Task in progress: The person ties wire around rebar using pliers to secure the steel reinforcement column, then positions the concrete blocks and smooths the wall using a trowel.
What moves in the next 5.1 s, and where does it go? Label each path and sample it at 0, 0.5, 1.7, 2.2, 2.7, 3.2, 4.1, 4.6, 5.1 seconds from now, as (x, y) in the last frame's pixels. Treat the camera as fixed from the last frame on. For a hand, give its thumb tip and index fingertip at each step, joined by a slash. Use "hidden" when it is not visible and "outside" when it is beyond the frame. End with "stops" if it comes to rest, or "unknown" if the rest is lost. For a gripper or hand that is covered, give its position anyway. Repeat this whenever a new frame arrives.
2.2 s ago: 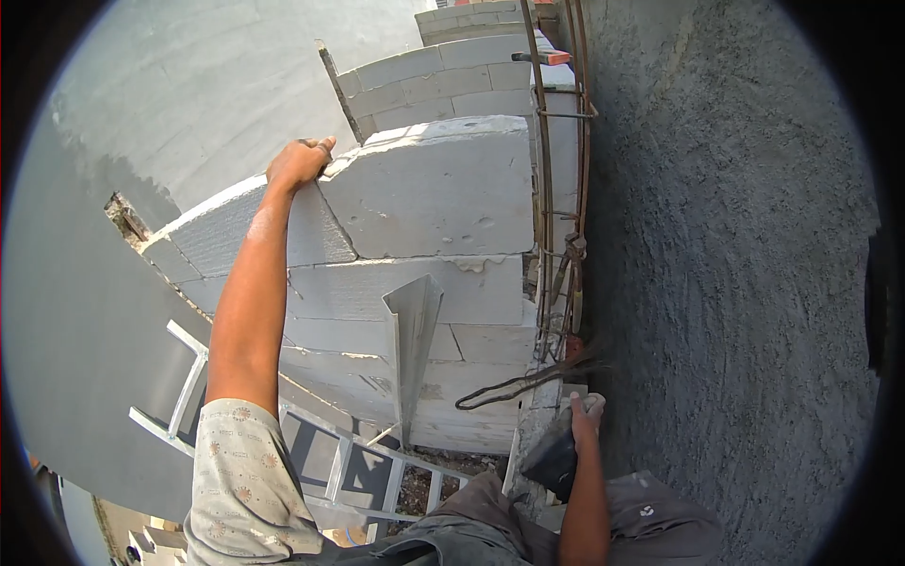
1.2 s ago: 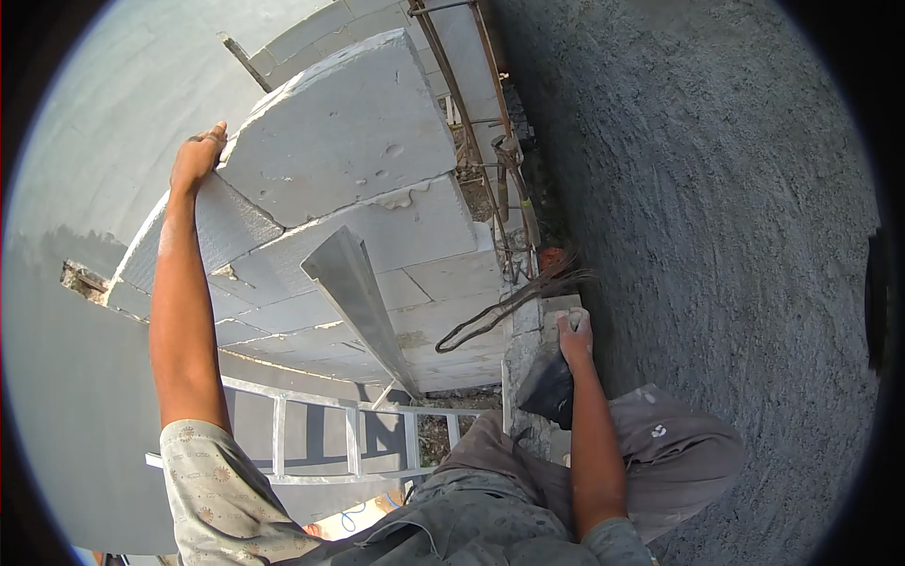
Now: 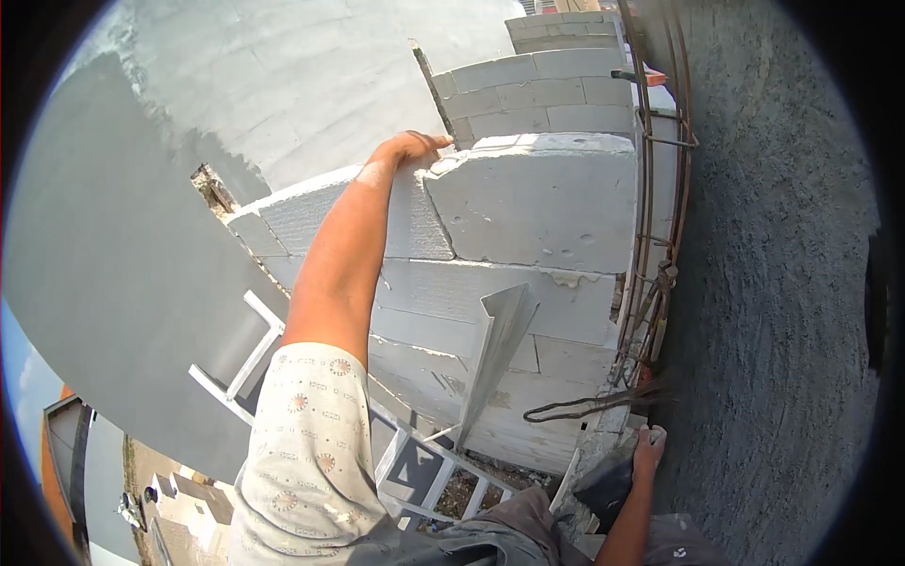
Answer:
left hand: (448, 149)/(439, 155) (436, 158)/(437, 154) (424, 154)/(432, 151) (423, 153)/(430, 150) (421, 158)/(419, 154) (422, 158)/(419, 156) (428, 156)/(422, 153) (428, 156)/(422, 152) (420, 155)/(426, 152)
right hand: (645, 427)/(652, 427) (645, 427)/(652, 426) (630, 433)/(649, 425) (595, 440)/(624, 423) (602, 441)/(631, 436) (624, 434)/(629, 432) (629, 445)/(627, 448) (630, 441)/(630, 442) (632, 442)/(631, 436)

